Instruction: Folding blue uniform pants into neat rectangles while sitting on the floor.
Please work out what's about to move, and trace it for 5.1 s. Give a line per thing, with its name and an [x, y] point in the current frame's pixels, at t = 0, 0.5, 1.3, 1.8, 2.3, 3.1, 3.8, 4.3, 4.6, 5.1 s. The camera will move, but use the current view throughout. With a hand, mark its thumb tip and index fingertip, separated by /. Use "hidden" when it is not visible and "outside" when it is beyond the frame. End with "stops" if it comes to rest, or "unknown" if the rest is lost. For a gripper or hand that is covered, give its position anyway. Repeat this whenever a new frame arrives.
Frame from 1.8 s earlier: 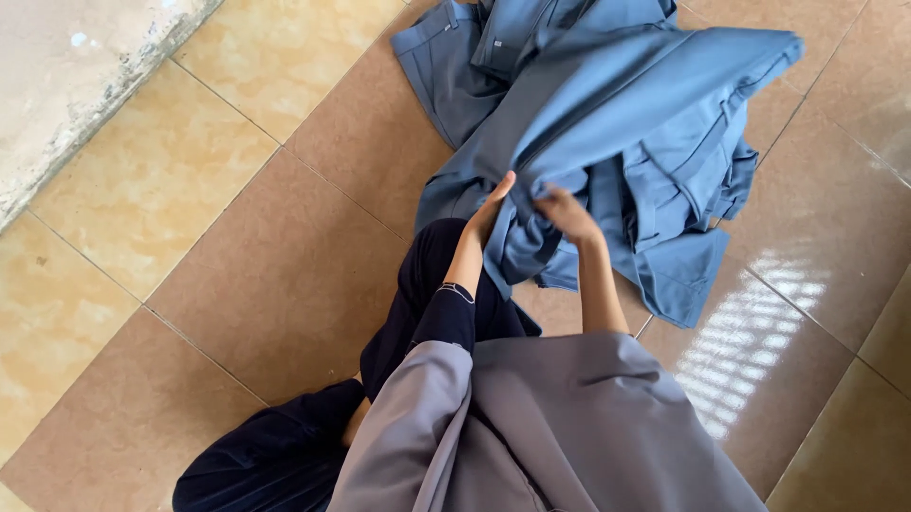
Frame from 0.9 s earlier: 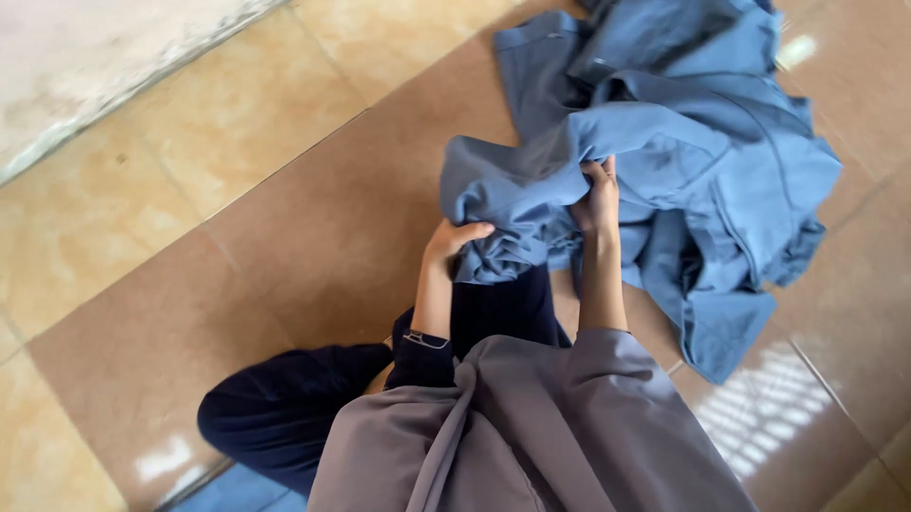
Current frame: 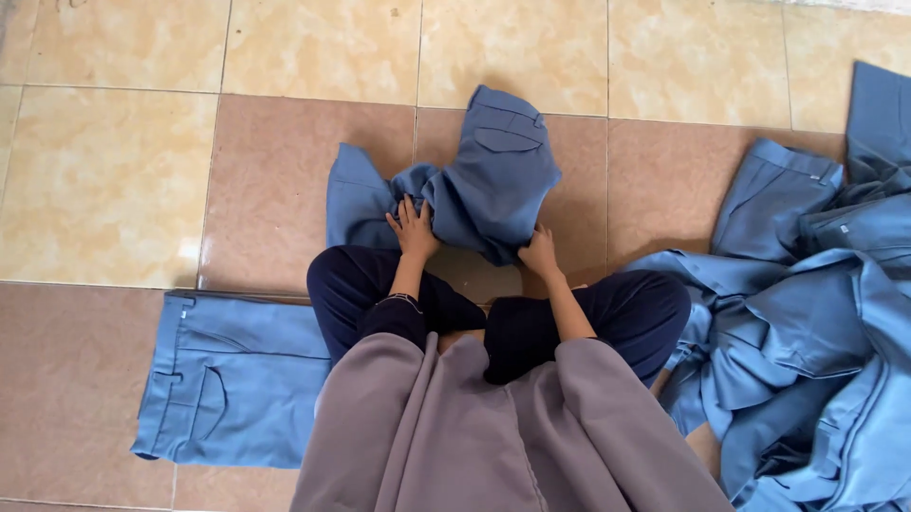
blue uniform pants: [463, 192] [465, 202] [449, 204] [466, 212] [476, 207] [463, 186] [466, 167] [505, 152] [587, 98] [525, 166]
left hand: [436, 237]/[425, 201] [420, 217]/[416, 179] [461, 187]/[454, 177] [516, 189]/[471, 169] [492, 190]/[476, 178] [463, 124]/[451, 119] [431, 95]/[453, 106] [433, 98]/[430, 76] [381, 86]/[369, 42] [353, 208]/[349, 212]
right hand: [521, 250]/[523, 233] [514, 226]/[524, 227] [539, 204]/[537, 192] [531, 195]/[538, 217] [558, 185]/[556, 209] [529, 233]/[534, 230] [498, 270]/[497, 257] [627, 184]/[620, 177] [781, 164]/[802, 162] [542, 233]/[544, 237]

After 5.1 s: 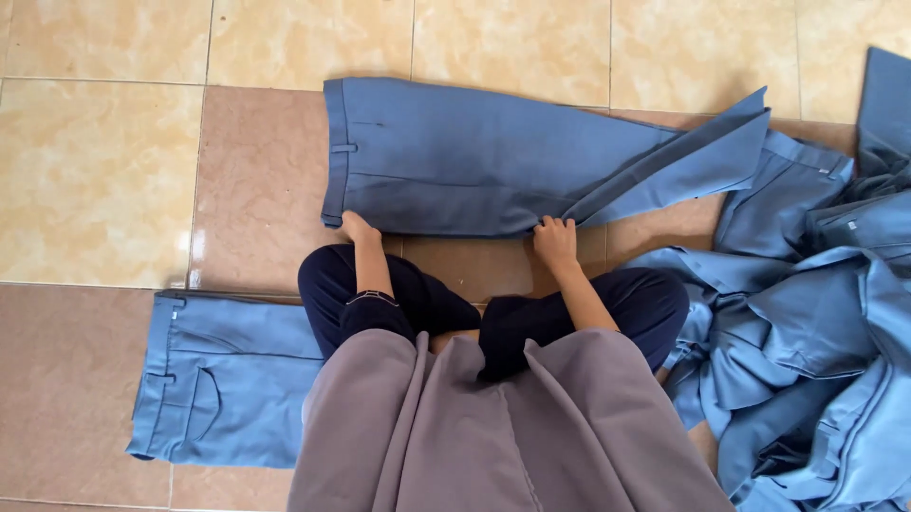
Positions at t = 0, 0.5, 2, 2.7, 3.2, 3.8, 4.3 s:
blue uniform pants: [520, 159] [521, 158] [410, 141] [408, 139] [409, 108] [378, 150] [374, 149]
left hand: [347, 204]/[344, 209] [433, 213]/[428, 221] [384, 192]/[385, 172] [375, 194]/[377, 174] [378, 156]/[388, 132] [332, 202]/[325, 187] [450, 225]/[431, 191]
right hand: [537, 226]/[540, 231] [541, 230]/[540, 232] [548, 207]/[545, 210] [560, 203]/[568, 203] [581, 149]/[591, 144] [519, 232]/[518, 227] [568, 207]/[593, 204]

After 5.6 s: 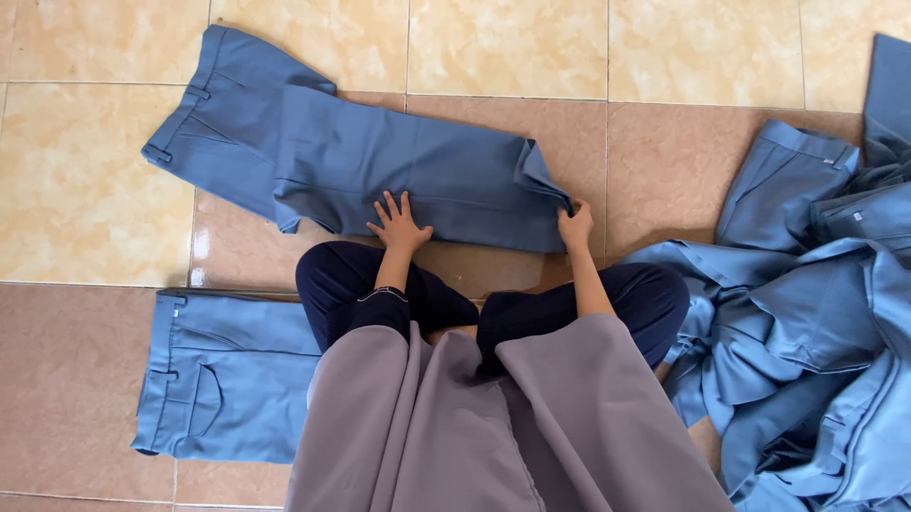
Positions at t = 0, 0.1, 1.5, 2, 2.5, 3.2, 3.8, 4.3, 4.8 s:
blue uniform pants: [367, 159] [368, 160] [372, 160] [358, 157] [359, 162] [416, 167] [392, 159] [400, 165] [464, 175]
left hand: [429, 229]/[403, 192] [430, 229]/[405, 191] [508, 210]/[496, 206] [481, 204]/[474, 197] [451, 211]/[441, 208] [513, 214]/[506, 208] [398, 200]/[391, 194] [412, 207]/[399, 188] [485, 229]/[474, 203]
right hand: [560, 206]/[578, 197] [570, 205]/[574, 208] [533, 211]/[545, 201] [525, 214]/[539, 206] [531, 223]/[543, 215] [593, 215]/[613, 208] [544, 212]/[562, 204] [556, 217]/[563, 209] [625, 210]/[633, 204]

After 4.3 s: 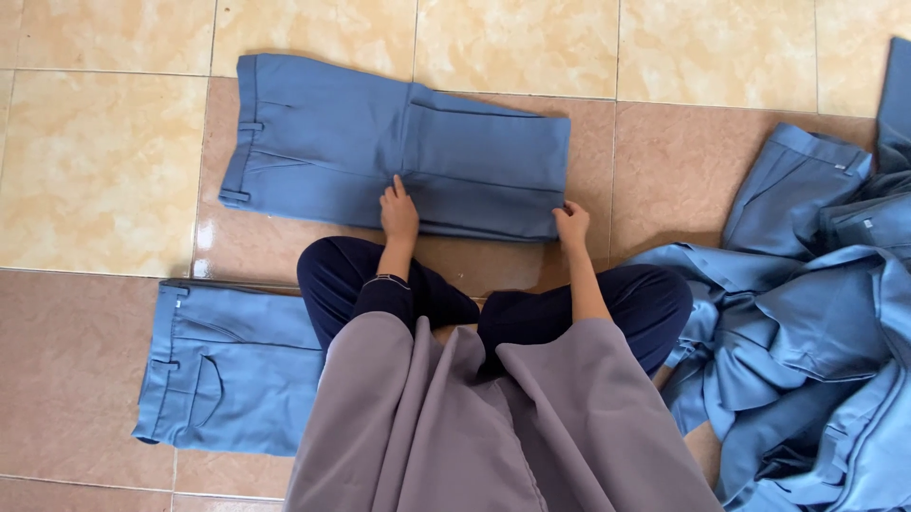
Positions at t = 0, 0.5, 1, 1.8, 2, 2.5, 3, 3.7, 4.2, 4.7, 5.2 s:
blue uniform pants: [399, 154] [463, 165] [446, 163] [415, 163] [412, 160] [486, 178] [473, 177] [447, 178] [502, 184] [526, 163] [513, 137]
left hand: [410, 197]/[397, 177] [484, 221]/[473, 194] [528, 194]/[521, 189] [425, 187]/[420, 186] [436, 194]/[422, 187] [513, 217]/[501, 201] [437, 200]/[429, 184] [375, 218]/[368, 208] [418, 212]/[415, 201] [425, 203]/[419, 195] [423, 198]/[417, 193]
right hand: [556, 210]/[563, 202] [626, 204]/[634, 198] [548, 199]/[555, 186] [511, 219]/[524, 207] [512, 218]/[524, 208] [597, 214]/[607, 210] [563, 197]/[571, 194] [515, 196]/[530, 193] [560, 196]/[579, 203] [575, 154]/[598, 138] [520, 193]/[498, 179]

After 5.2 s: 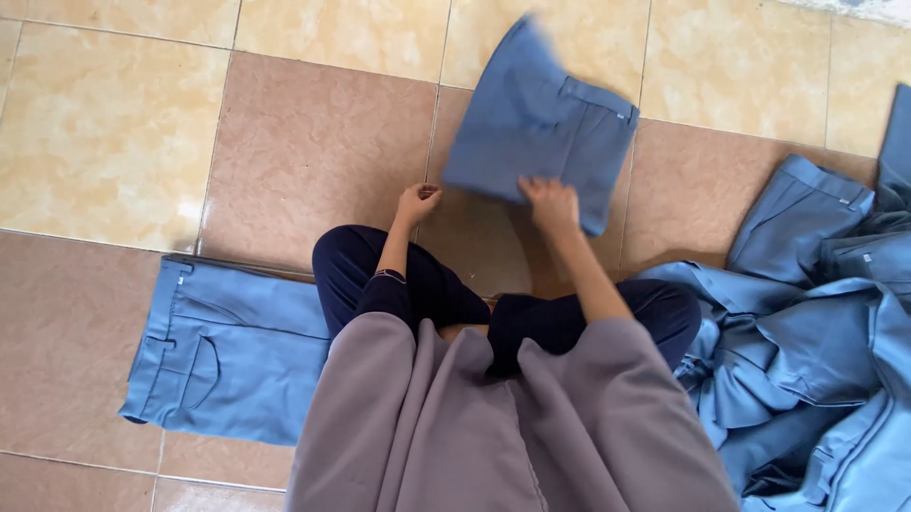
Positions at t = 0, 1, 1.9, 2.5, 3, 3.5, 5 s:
blue uniform pants: [541, 139] [521, 184] [530, 190] [534, 193] [540, 208] [502, 181] [242, 375]
left hand: [442, 193]/[436, 188] [490, 195]/[480, 163] [468, 188]/[441, 169] [486, 192]/[467, 193] [495, 185]/[479, 185] [436, 178]/[417, 184] [257, 439]/[240, 462]
right hand: [543, 196]/[521, 180] [510, 198]/[530, 172] [598, 212]/[626, 212] [588, 203]/[596, 215] [608, 200]/[613, 203] [587, 170]/[577, 168] [274, 315]/[253, 296]

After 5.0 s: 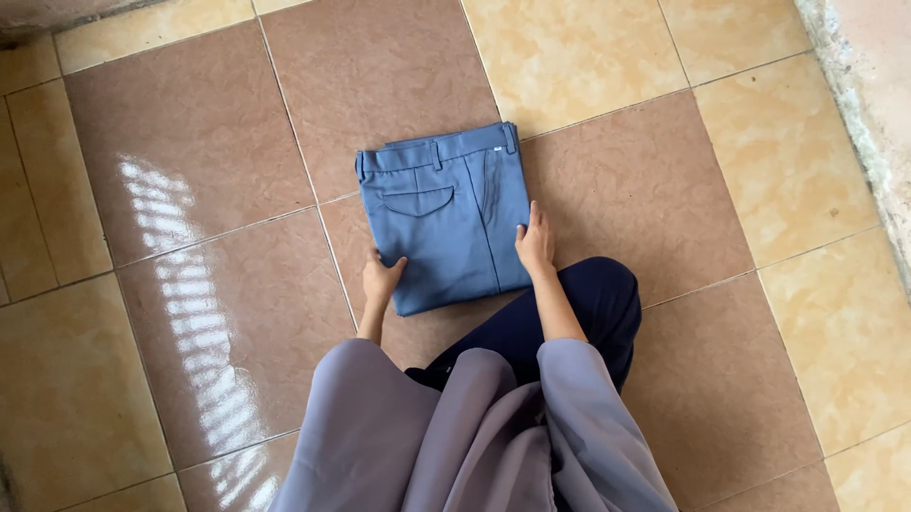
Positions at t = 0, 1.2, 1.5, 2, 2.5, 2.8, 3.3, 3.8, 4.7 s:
left hand: [406, 260]/[378, 252] [450, 247]/[426, 221] [459, 241]/[433, 220] [603, 222]/[588, 185] [746, 354]/[752, 314] [769, 440]/[781, 405] outside outside outside
right hand: [519, 227]/[530, 203] [468, 241]/[481, 212] [473, 244]/[487, 213] [581, 244]/[602, 209] [687, 349]/[735, 334] [708, 425]/[762, 419] outside outside outside

